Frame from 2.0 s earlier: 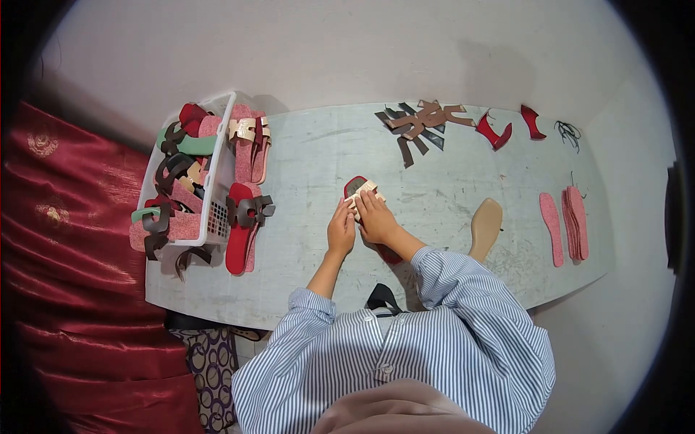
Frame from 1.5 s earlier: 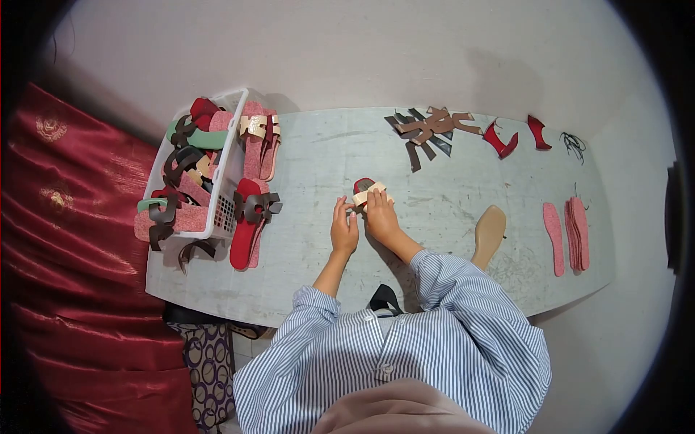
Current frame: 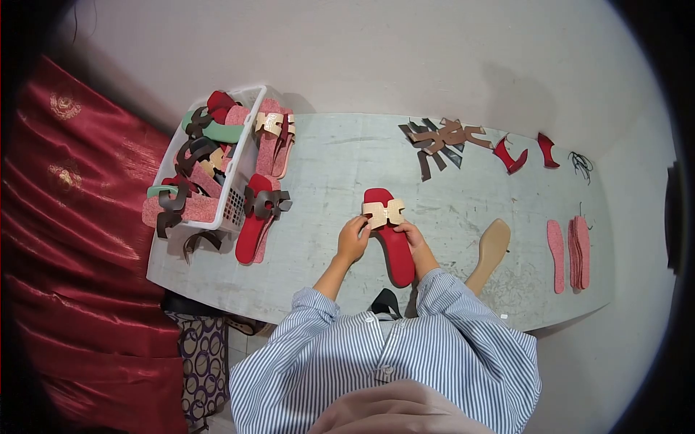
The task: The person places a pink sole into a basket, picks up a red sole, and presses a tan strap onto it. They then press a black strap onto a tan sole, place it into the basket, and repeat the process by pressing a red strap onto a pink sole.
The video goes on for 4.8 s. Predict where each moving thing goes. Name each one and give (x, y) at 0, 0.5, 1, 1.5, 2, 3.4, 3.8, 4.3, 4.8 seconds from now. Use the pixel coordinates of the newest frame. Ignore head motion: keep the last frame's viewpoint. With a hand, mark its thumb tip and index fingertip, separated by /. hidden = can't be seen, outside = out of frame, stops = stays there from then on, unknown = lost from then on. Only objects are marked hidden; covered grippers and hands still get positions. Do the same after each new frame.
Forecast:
red sole: (392, 239) (343, 210) (259, 218) (251, 215) stops
cream H-shaped strap: (383, 214) (337, 181) (261, 194) (255, 194) (251, 191) (257, 191) stops
left hand: (369, 226)/(367, 219) (338, 218)/(336, 210) (247, 234)/(246, 224) (256, 236)/(239, 225) (255, 234)/(234, 227) (415, 224)/(424, 202) (456, 267)/(471, 249) (481, 264)/(482, 243) (494, 262)/(489, 240)
right hand: (396, 230)/(386, 212) (348, 198)/(337, 190) (264, 215)/(262, 192) (256, 213)/(257, 195) (249, 199)/(256, 197) (426, 211)/(431, 201) (476, 252)/(485, 240) (491, 266)/(505, 251) (494, 261)/(510, 243)

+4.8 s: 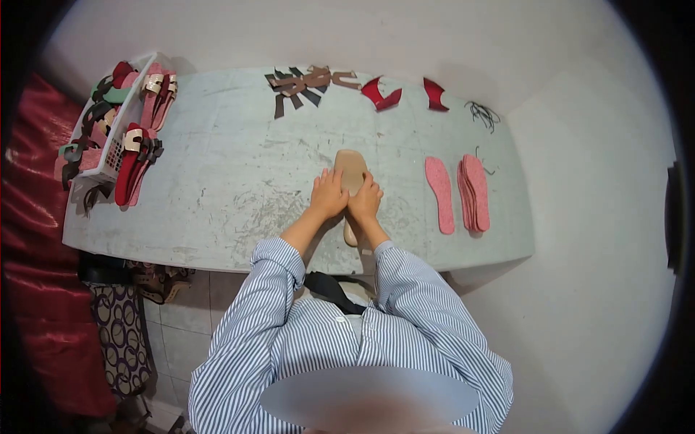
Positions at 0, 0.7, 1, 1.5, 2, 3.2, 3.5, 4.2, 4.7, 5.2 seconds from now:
tan sole: (351, 195) (310, 179) (286, 171) (262, 159) stops
black H-shaped strap: (303, 91) (303, 91) (303, 91) (303, 91) (303, 91) (324, 79) (312, 75) (249, 119) (250, 123) (270, 141)
left hand: (346, 190)/(338, 168) (303, 168)/(296, 159) (280, 160)/(277, 153) (257, 145)/(258, 146) (255, 140)/(254, 141) (255, 146)/(255, 136) (255, 145)/(255, 136) (244, 115)/(248, 114) (243, 121)/(245, 111) (254, 139)/(264, 129)
right hand: (347, 190)/(366, 172) (325, 171)/(335, 160) (301, 163)/(310, 153) (279, 144)/(284, 141) (303, 106)/(308, 101) (333, 79)/(328, 78) (328, 74)/(320, 71) (272, 99)/(271, 101) (289, 131)/(285, 133) (288, 127)/(285, 129)

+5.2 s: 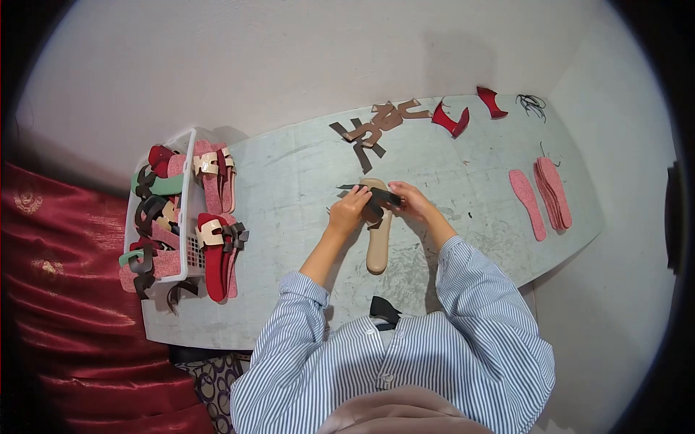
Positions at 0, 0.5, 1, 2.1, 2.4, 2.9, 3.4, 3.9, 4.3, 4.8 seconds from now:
left hand: (360, 205)/(368, 193) (372, 220)/(380, 205) (375, 222)/(378, 208) (370, 200)/(359, 177) (368, 206)/(358, 181) (369, 205)/(361, 178) (372, 205)/(350, 183) (367, 200)/(366, 191) stops
right hand: (392, 185)/(386, 185) (393, 189)/(398, 180) (393, 196)/(403, 183) (388, 204)/(400, 182) (391, 202)/(402, 181) (381, 201)/(391, 185) (386, 199)/(390, 190) stops

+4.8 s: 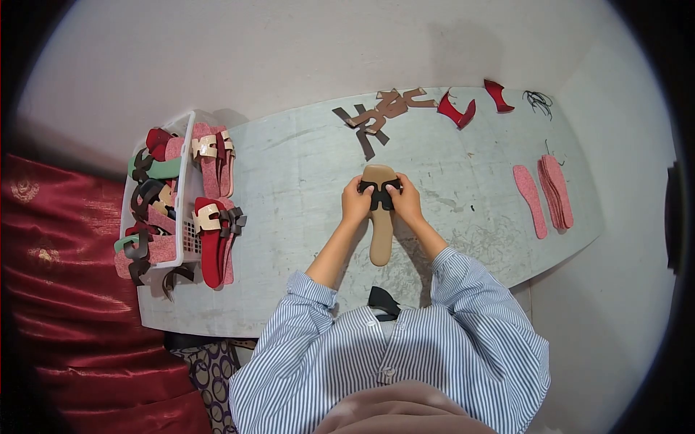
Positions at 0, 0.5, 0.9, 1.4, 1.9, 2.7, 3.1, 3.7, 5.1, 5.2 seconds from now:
tan sole: (381, 217) (378, 219) (370, 225) (351, 235) (305, 245) (256, 199) (218, 166) (212, 155) stops
black H-shaped strap: (380, 194) (378, 196) (370, 202) (348, 212) (300, 222) (250, 180) (215, 149) (206, 138) stops
left hand: (371, 187)/(367, 177) (369, 186)/(367, 177) (350, 185)/(355, 183) (323, 195)/(333, 191) (272, 210)/(281, 204) (235, 182)/(239, 175) (197, 149)/(206, 147) (201, 139)/(199, 140) (223, 162)/(198, 149) (222, 160)/(198, 147)
right hand: (389, 185)/(394, 174) (386, 186)/(389, 177) (376, 192)/(380, 183) (353, 199)/(354, 189) (302, 212)/(302, 203) (250, 167)/(250, 162) (217, 140)/(219, 134) (206, 130)/(210, 122) (214, 136)/(220, 130) (216, 134)/(221, 128)

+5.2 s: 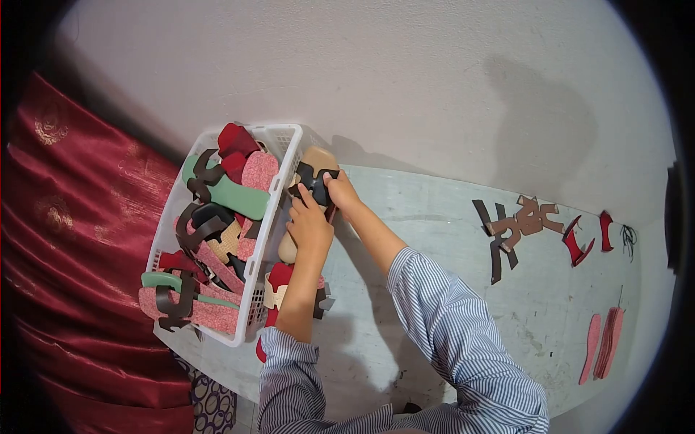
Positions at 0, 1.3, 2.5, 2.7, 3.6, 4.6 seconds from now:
tan sole: (309, 205) (300, 209) (298, 215) (297, 218) (304, 217) (326, 213)
black H-shaped strap: (315, 183) (311, 195) (310, 196) (309, 201) (311, 196) (332, 190)
left hand: (326, 218)/(298, 187) (330, 219)/(308, 182) (330, 216)/(327, 182) (330, 221)/(324, 185) (330, 213)/(319, 176) (317, 192)/(299, 168)
right hand: (326, 176)/(333, 167) (323, 193)/(329, 176) (333, 191)/(335, 188) (338, 195)/(339, 192) (328, 208)/(327, 190) (345, 184)/(350, 170)

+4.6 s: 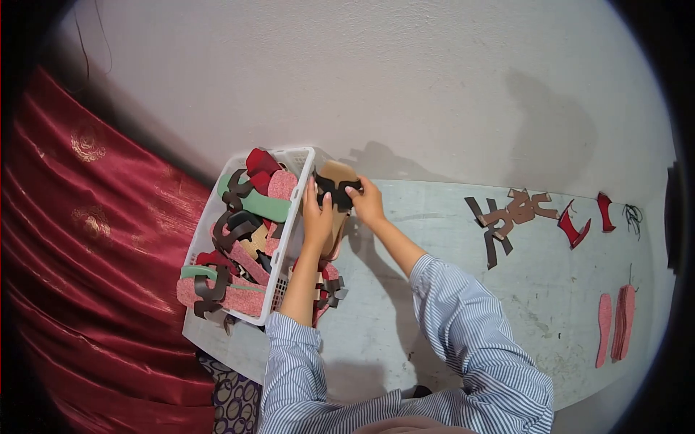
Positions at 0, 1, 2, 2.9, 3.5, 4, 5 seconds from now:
tan sole: (335, 212) (411, 332) (355, 315) stops
black H-shaped strap: (338, 193) (418, 317) (366, 299) (364, 299) (368, 299) (362, 295) (363, 297)
left hand: (326, 195)/(312, 177) (401, 302)/(402, 296) (357, 298)/(347, 290) (364, 307)/(353, 288) (371, 307)/(360, 292) (373, 305)/(360, 289) (363, 310)/(345, 301)
right hand: (348, 189)/(352, 178) (426, 314)/(428, 302) (373, 296)/(380, 285) (374, 297)/(383, 285) (379, 300)/(387, 286) (370, 293)/(374, 290) (378, 294)/(379, 283)

